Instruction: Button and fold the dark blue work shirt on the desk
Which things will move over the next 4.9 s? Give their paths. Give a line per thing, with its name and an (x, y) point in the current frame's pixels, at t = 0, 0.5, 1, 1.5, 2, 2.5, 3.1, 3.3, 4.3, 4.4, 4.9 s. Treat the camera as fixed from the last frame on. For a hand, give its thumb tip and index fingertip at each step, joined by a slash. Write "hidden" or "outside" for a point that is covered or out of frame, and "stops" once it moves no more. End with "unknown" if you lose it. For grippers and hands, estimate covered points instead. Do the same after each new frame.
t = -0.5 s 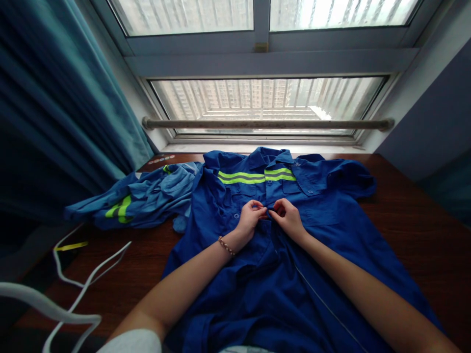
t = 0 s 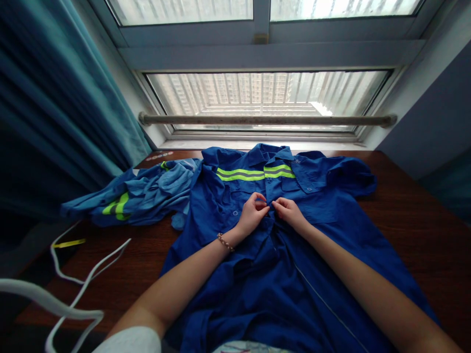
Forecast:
dark blue work shirt: (278, 235) (283, 223) (285, 227) (283, 229) (284, 227) (280, 225) stops
left hand: (271, 208)/(266, 202) (273, 191)/(271, 186) (267, 228)/(268, 232) (281, 229)/(280, 225) (280, 232)/(278, 232) (277, 230)/(274, 227) (276, 232)/(273, 227) (276, 233)/(274, 227) (270, 225)/(267, 216) stops
right hand: (272, 202)/(277, 210) (278, 209)/(284, 210) (289, 212)/(287, 203) (289, 213)/(289, 217) (289, 232)/(282, 230) (277, 224)/(274, 224) (278, 227)/(277, 229) (278, 228)/(277, 227) (276, 229)/(279, 225) stops

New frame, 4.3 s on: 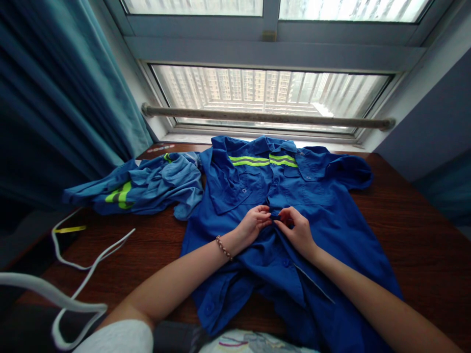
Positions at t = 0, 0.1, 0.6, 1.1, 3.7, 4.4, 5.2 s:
left hand: (271, 218)/(268, 209) (271, 217)/(269, 209) (270, 216)/(268, 209) (274, 215)/(270, 207) (279, 249)/(272, 243) (280, 256)/(277, 253) (280, 250)/(279, 249)

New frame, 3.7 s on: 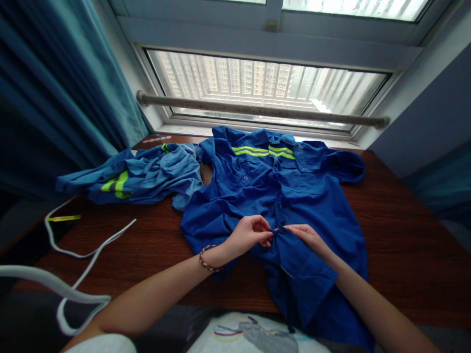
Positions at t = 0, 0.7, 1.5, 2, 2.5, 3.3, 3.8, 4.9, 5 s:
left hand: (278, 236)/(271, 231) (278, 242)/(275, 240) (279, 237)/(277, 236) (278, 235)/(272, 238) (278, 239)/(275, 244) (277, 235)/(271, 235) (276, 233)/(267, 225) (275, 239)/(276, 216) (276, 244)/(276, 213)

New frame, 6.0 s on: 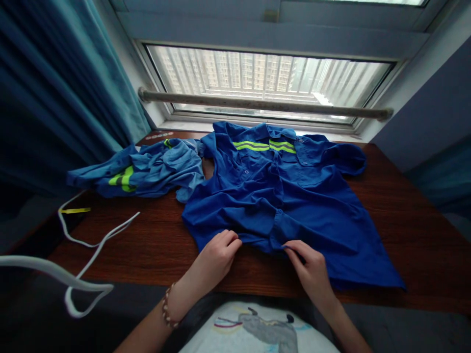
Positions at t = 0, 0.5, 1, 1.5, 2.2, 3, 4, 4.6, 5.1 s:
left hand: (232, 248)/(240, 250) (222, 301)/(233, 298) (251, 220)/(252, 225) (264, 234)/(262, 229) (271, 195)/(272, 194) (276, 196)/(268, 200) (261, 237)/(266, 229) (284, 219)/(280, 220) (282, 215)/(281, 211)
right hand: (289, 249)/(283, 248) (328, 239)/(328, 233) (327, 236)/(326, 230) (317, 227)/(316, 227) (304, 187)/(300, 187) (293, 202)/(296, 202) (295, 200)/(295, 199) (289, 212)/(288, 213) (289, 211)/(288, 219)

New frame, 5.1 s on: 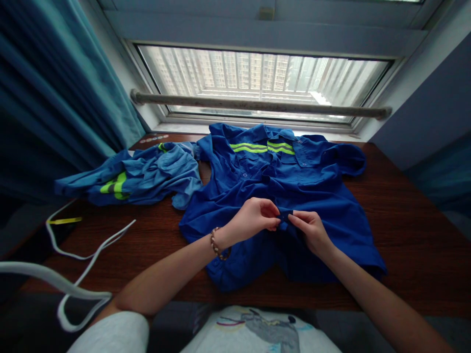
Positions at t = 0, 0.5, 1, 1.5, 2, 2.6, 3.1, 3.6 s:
dark blue work shirt: (276, 197) (275, 197) (275, 197) (276, 198) (276, 199) (277, 202) (281, 217) (287, 242)
left hand: (282, 223)/(281, 219) (277, 225)/(279, 223) (284, 217)/(283, 220) (284, 214)/(281, 217) (285, 221)/(287, 220) (204, 255)/(206, 256) unknown
right hand: (290, 218)/(289, 227) (284, 224)/(284, 223) (284, 225)/(283, 226) (284, 224)/(286, 222) (290, 211)/(293, 220) (390, 268)/(375, 247) unknown

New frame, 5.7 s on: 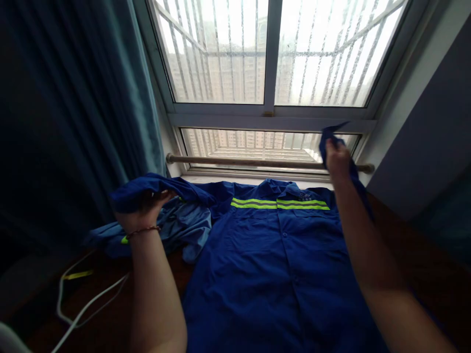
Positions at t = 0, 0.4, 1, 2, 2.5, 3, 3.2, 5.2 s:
right hand: (321, 146)/(316, 151) (261, 204)/(259, 198) (249, 197)/(248, 196) (289, 192)/(277, 194) (329, 192)/(322, 195) (341, 197)/(331, 188) (339, 189)/(329, 172) (329, 204)/(332, 206)

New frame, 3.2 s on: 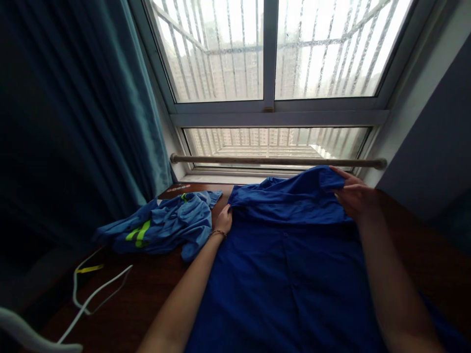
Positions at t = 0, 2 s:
left hand: (231, 209)/(231, 204) (239, 191)/(237, 189)
right hand: (342, 188)/(331, 169) (334, 204)/(338, 205)

